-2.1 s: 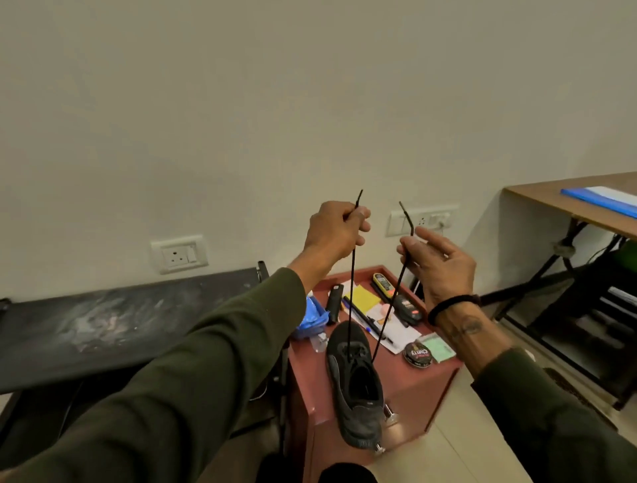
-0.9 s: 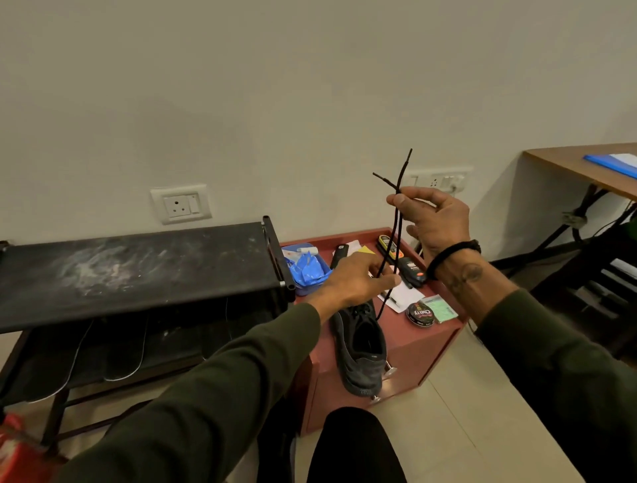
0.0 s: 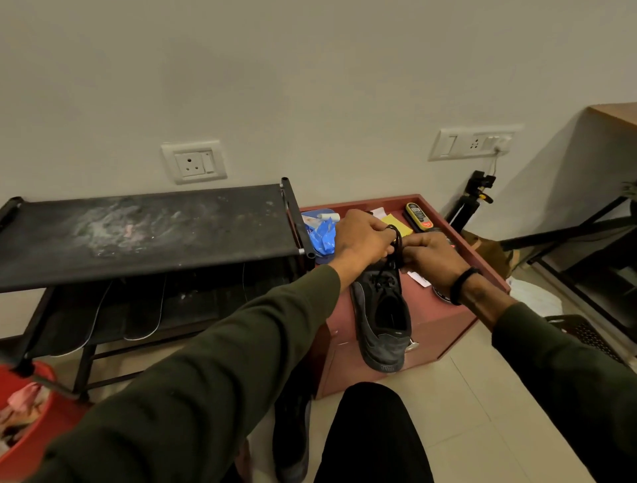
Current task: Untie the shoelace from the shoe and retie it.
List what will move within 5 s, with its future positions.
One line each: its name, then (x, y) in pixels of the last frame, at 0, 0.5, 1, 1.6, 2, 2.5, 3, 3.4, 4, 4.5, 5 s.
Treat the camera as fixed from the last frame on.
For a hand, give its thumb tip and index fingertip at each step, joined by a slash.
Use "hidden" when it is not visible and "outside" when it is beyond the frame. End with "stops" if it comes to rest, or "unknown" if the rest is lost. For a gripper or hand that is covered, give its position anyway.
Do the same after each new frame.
black sneaker with black laces: (380, 311) (383, 312) (377, 310) (381, 307) (381, 306) (381, 308) (383, 307) (382, 307) (381, 306) (359, 319) (249, 466)
left hand: (386, 236)/(391, 240) (381, 292)/(381, 293) (358, 303)/(362, 297) (390, 314)/(401, 306) (396, 312)/(402, 307) (373, 309)/(364, 288) (371, 302)/(373, 273) (388, 311)/(372, 286) (368, 303)/(364, 286) (341, 297)/(331, 286) (235, 390)/(232, 361)
right hand: (404, 256)/(389, 259) (397, 296)/(400, 282) (387, 307)/(386, 306) (388, 291)/(403, 279) (409, 305)/(408, 306) (394, 310)/(406, 298) (386, 292)/(405, 293) (383, 301)/(398, 286) (383, 318)/(394, 310) (363, 301)/(388, 306) (261, 415)/(276, 420)

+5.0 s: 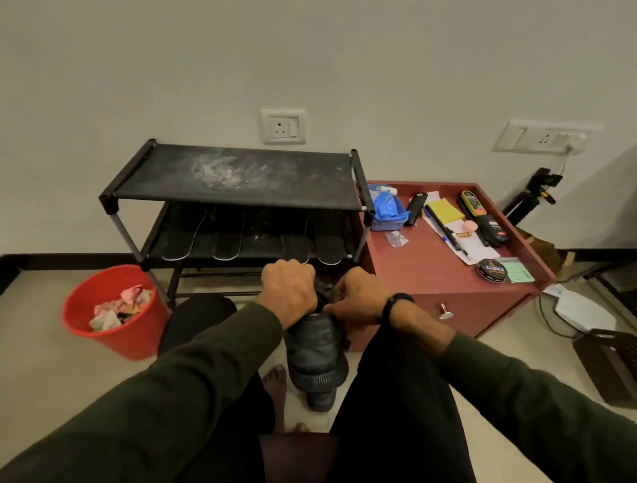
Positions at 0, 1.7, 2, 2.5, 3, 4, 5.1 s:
black sneaker with black laces: (316, 339) (295, 358) stops
yellow and grey sneaker with black laces: hidden (87, 449) (87, 449) (87, 449) (94, 463) (124, 258) (424, 258)
left hand: (308, 291)/(306, 274) (268, 269)/(267, 267) (147, 292)/(152, 298) outside (114, 475)/(118, 454) (112, 216)/(114, 216) (410, 263)/(421, 245)
right hand: (327, 310)/(339, 314) (264, 304)/(265, 293) (158, 300)/(155, 303) (77, 458)/(91, 448) (99, 434)/(101, 424) (92, 262)/(106, 244) (406, 269)/(425, 258)

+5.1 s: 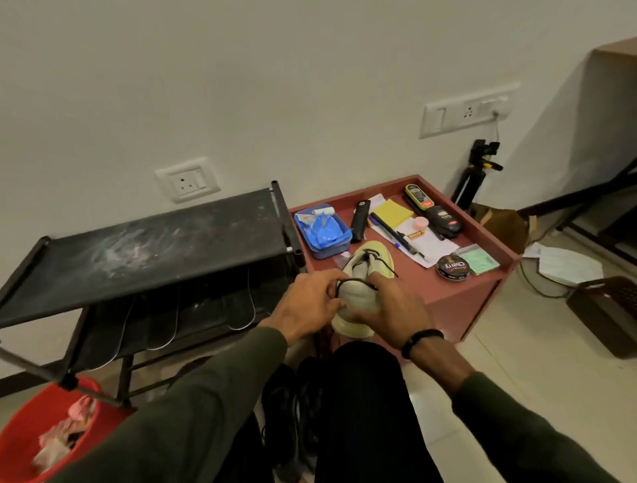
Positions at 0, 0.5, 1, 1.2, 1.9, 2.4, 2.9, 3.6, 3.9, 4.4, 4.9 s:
yellow and grey sneaker with black laces: (363, 289) (371, 283) (359, 280) (363, 279) (369, 280) (367, 274) (365, 275) (369, 280) stops
left hand: (345, 304)/(353, 278) (358, 288)/(371, 271) (337, 270)/(345, 256) (338, 259)/(341, 237) (367, 273)/(364, 253) (366, 238)/(366, 238) (338, 251)/(336, 251) (361, 255)/(367, 252) (357, 251)/(365, 249) (366, 253)/(367, 254) (362, 250)/(364, 251)
right hand: (343, 314)/(362, 292) (358, 316)/(373, 290) (388, 266)/(389, 266) (357, 275)/(378, 262) (371, 275)/(385, 266) (373, 265)/(386, 270) (370, 263)/(382, 263) (376, 257)/(376, 260) (388, 256)/(382, 259) (378, 255)/(374, 257) (375, 260)/(371, 259)

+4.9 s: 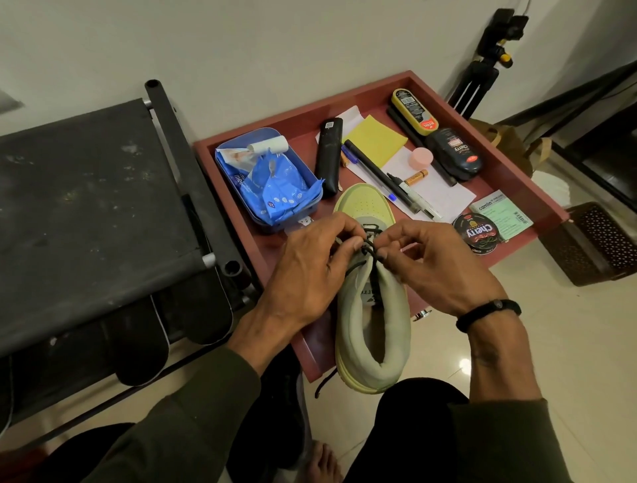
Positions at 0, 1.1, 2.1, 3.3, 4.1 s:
yellow and grey sneaker with black laces: (370, 286) (370, 288) (365, 299) (363, 303) (370, 293)
left hand: (359, 234)/(360, 234) (350, 229)/(348, 232) (368, 281)/(344, 284) (376, 299)/(326, 230) (384, 254)/(355, 223)
right hand: (379, 247)/(373, 248) (382, 226)/(375, 226) (382, 300)/(369, 272) (399, 257)/(413, 281) (392, 279)/(401, 235)

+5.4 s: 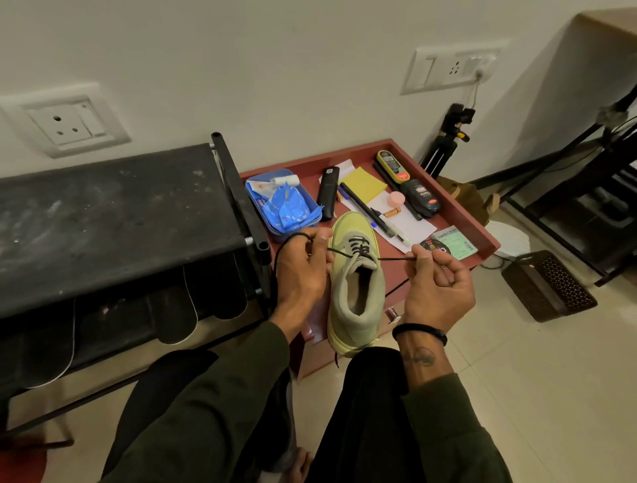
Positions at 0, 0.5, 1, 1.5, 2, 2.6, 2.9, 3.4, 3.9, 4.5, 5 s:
yellow and grey sneaker with black laces: (355, 282) (373, 303) (392, 332) (399, 345) (377, 315) (376, 308) (374, 306) (370, 293) (366, 291) (371, 288) (372, 290)
left hand: (320, 230)/(332, 237) (344, 114)/(355, 135) outside outside (413, 161)/(399, 187) (386, 165)/(377, 194) (367, 227)/(363, 241) (366, 285)/(360, 304) (352, 275)/(350, 258) (366, 268)/(374, 257) (381, 297)/(379, 294)
right hand: (420, 250)/(431, 254) (439, 169)/(452, 171) outside outside (502, 45)/(500, 24) (392, 215)/(374, 224) (398, 239)/(382, 252) (383, 289)/(394, 286) (368, 285)/(377, 280) (358, 292)/(358, 256) (384, 293)/(398, 274)

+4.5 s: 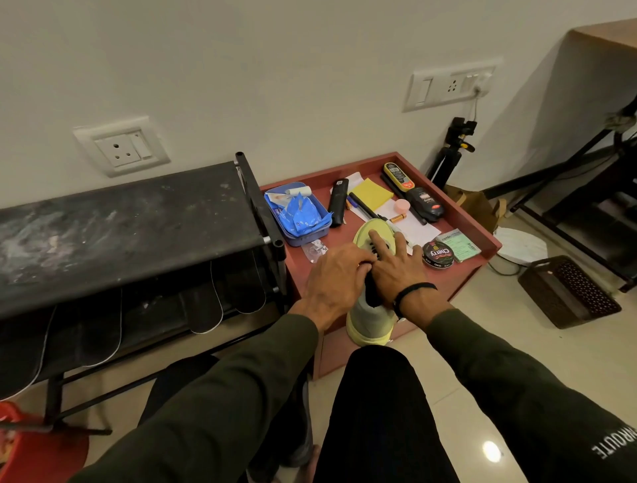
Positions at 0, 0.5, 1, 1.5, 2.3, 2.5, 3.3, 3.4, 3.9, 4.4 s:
yellow and grey sneaker with black laces: (374, 282) (375, 282) (373, 281) (375, 282) (376, 279) (376, 280) (375, 279) (374, 280) (320, 333) outside
left hand: (368, 261)/(376, 252) (382, 287)/(381, 286) (370, 283)/(362, 241) (366, 266)/(362, 244) (370, 284)/(358, 251) (375, 270)/(375, 241) (372, 265)/(362, 250) (369, 257)/(361, 249) (292, 292)/(289, 273) outside
right hand: (364, 286)/(363, 255) (385, 285)/(399, 268) (364, 291)/(372, 285) (375, 276)/(393, 240) (378, 287)/(398, 256) (375, 278)/(398, 260) (373, 289)/(381, 275) (375, 282)/(385, 270) (329, 304)/(356, 303) outside

